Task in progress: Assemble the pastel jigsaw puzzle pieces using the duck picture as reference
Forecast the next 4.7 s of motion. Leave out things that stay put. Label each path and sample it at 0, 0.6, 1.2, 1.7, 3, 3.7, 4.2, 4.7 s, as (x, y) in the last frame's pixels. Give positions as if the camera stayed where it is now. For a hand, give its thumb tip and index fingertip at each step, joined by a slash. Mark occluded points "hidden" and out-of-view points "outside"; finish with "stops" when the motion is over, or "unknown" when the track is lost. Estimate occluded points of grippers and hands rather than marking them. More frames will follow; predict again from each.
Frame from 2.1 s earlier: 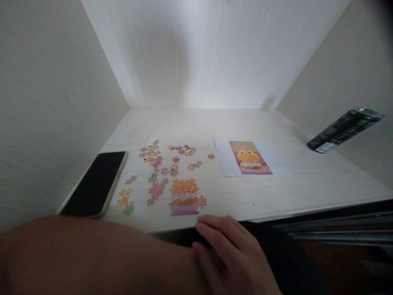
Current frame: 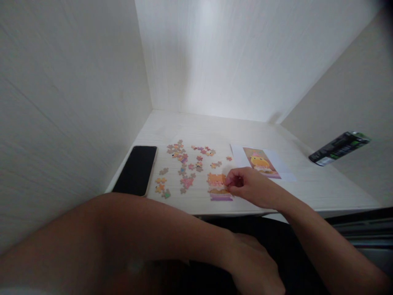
pink puzzle piece: (228, 183) (234, 183) (241, 187) (241, 187) (241, 187) (241, 187) hidden hidden
mauve puzzle piece: (191, 166) (191, 166) (191, 166) (191, 166) hidden (201, 182) (203, 189) (202, 191)
left hand: outside outside outside outside outside (250, 294)/outside outside outside
right hand: (230, 189)/(229, 189) (235, 185)/(233, 184) (235, 192)/(228, 183) (219, 172)/(212, 168) (206, 167)/(198, 164) (208, 178)/(201, 174) (209, 183)/(200, 179) (209, 184)/(198, 181)

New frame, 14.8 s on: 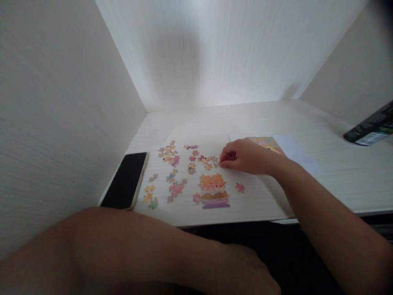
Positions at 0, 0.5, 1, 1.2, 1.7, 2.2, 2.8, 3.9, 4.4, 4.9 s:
right hand: (224, 163)/(222, 165) (217, 166)/(217, 165) (213, 166)/(208, 166) (215, 165)/(207, 167) (208, 160)/(198, 159) (210, 159)/(200, 158) (209, 161)/(202, 160) (210, 161)/(202, 160) stops

